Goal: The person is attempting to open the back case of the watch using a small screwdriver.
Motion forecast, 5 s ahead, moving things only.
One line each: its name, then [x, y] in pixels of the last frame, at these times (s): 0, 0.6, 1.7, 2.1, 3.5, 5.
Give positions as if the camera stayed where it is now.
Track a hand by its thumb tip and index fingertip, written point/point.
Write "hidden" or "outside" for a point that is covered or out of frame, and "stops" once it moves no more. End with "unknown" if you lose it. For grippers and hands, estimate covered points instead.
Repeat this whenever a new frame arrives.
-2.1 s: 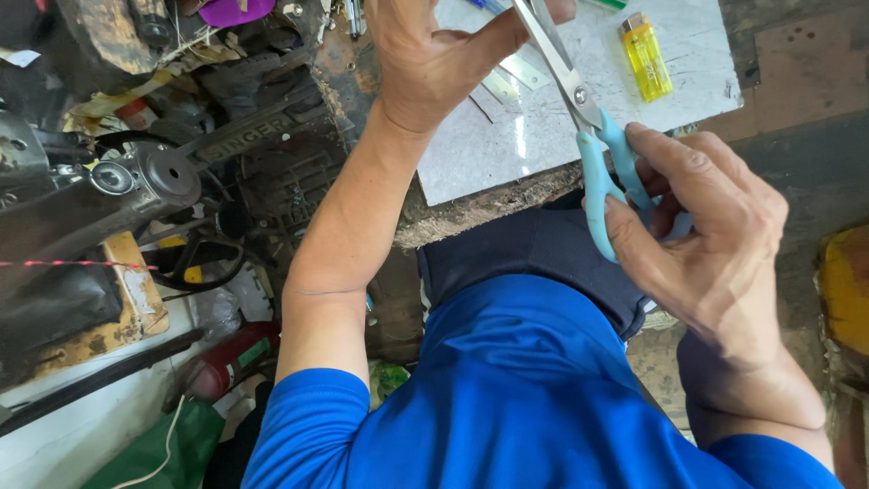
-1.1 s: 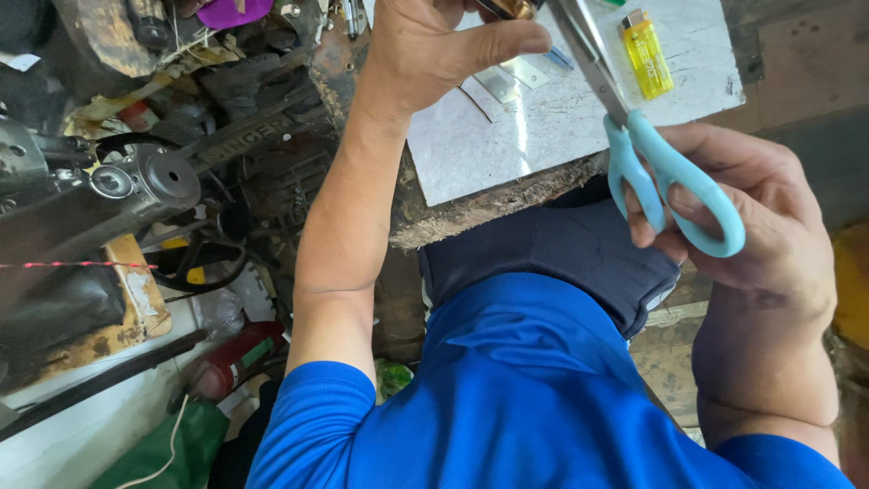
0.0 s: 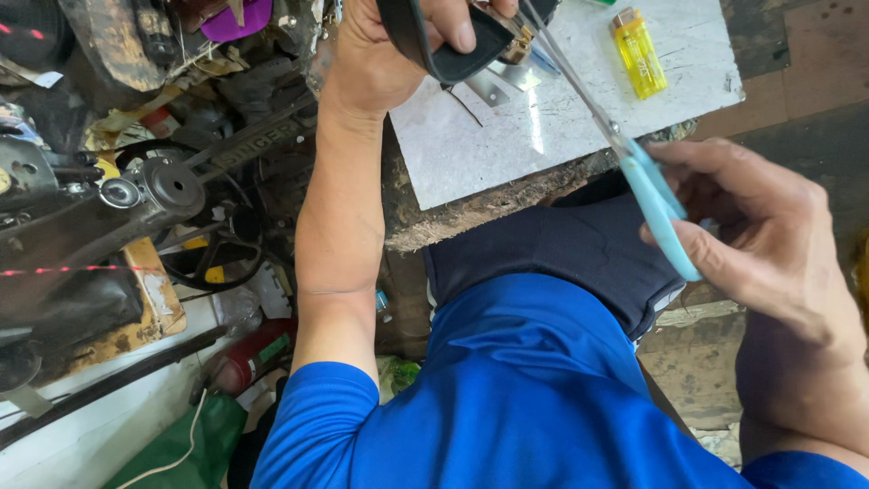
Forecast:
scissors with light blue handles: [622, 144] [613, 134] [616, 123] stops
gold wristwatch with black strap: [486, 41] [489, 46] [499, 47] [499, 51] [504, 73] [503, 65]
left hand: [451, 36]/[464, 52] [477, 57]/[491, 43] [483, 52]/[471, 55] [484, 56]/[483, 61] [491, 55]/[489, 68] [494, 49]/[492, 58]
right hand: [654, 239]/[658, 158] [656, 214]/[665, 138] [650, 201]/[669, 130] [650, 211]/[671, 138] [663, 212]/[675, 136] [662, 201]/[684, 127]

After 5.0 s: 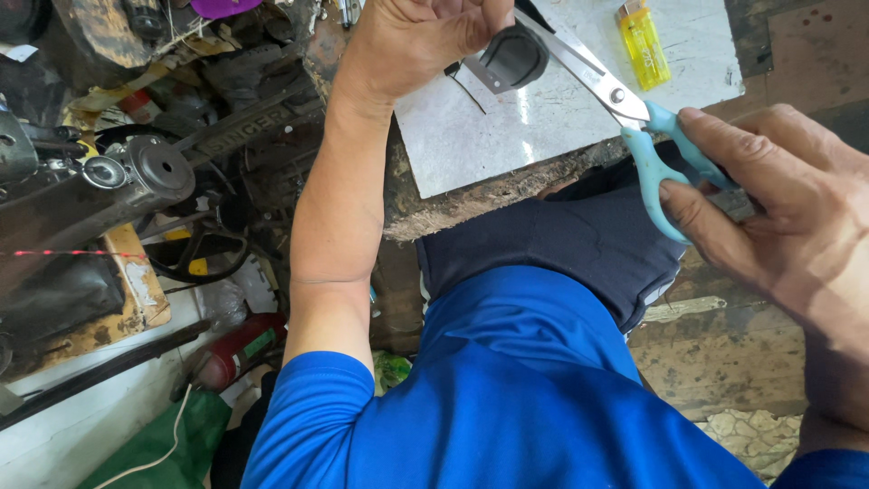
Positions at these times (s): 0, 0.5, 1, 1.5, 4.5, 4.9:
scissors with light blue handles: [629, 110] [631, 108] [637, 106] [637, 106] [658, 37] [752, 51]
gold wristwatch with black strap: [515, 49] [515, 53] [517, 56] [516, 53] [596, 77] outside
left hand: [506, 31]/[503, 41] [502, 30]/[500, 40] [502, 36]/[505, 41] [500, 34]/[502, 41] [552, 29]/[563, 24] outside
right hand: [668, 191]/[692, 117] [669, 191]/[687, 120] [679, 184]/[702, 114] [681, 185]/[702, 119] [596, 43]/[649, 50] [670, 89]/[709, 66]

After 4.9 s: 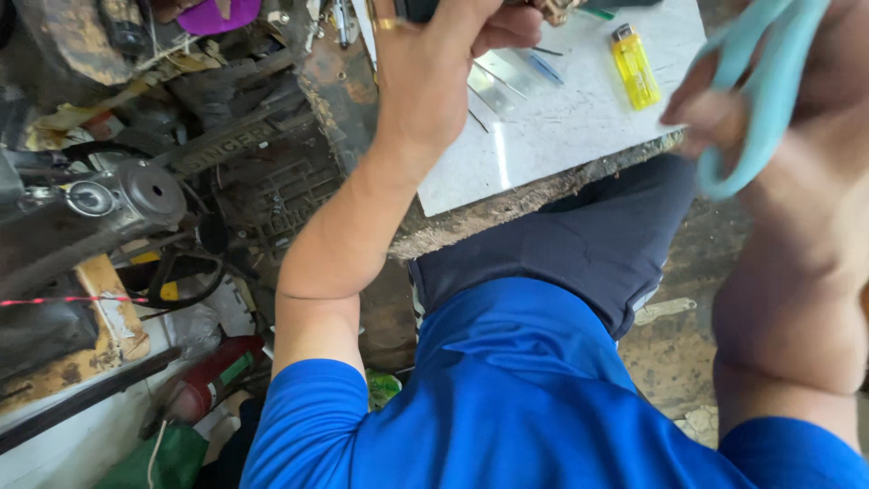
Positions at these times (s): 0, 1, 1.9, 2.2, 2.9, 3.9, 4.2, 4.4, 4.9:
scissors with light blue handles: [760, 75] [605, 62] [606, 62] [608, 62] [608, 59] [682, 154] [525, 72] [514, 92] [556, 128]
gold wristwatch with black strap: [550, 9] [438, 24] [445, 27] [443, 29] [438, 28] [315, 14] [317, 27] [573, 21] [658, 96]
left hand: outside [504, 15]/outside [511, 13]/outside [510, 17]/outside [502, 0]/outside outside [408, 9]/outside [449, 19]/outside [567, 107]/[551, 95]
right hand: [683, 108]/[717, 88] [579, 133]/[647, 61] [581, 137]/[646, 62] [581, 138]/[644, 63] [584, 136]/[644, 63] [636, 169]/[703, 129] [550, 111]/[567, 98] [532, 109]/[537, 74] [716, 129]/[686, 126]

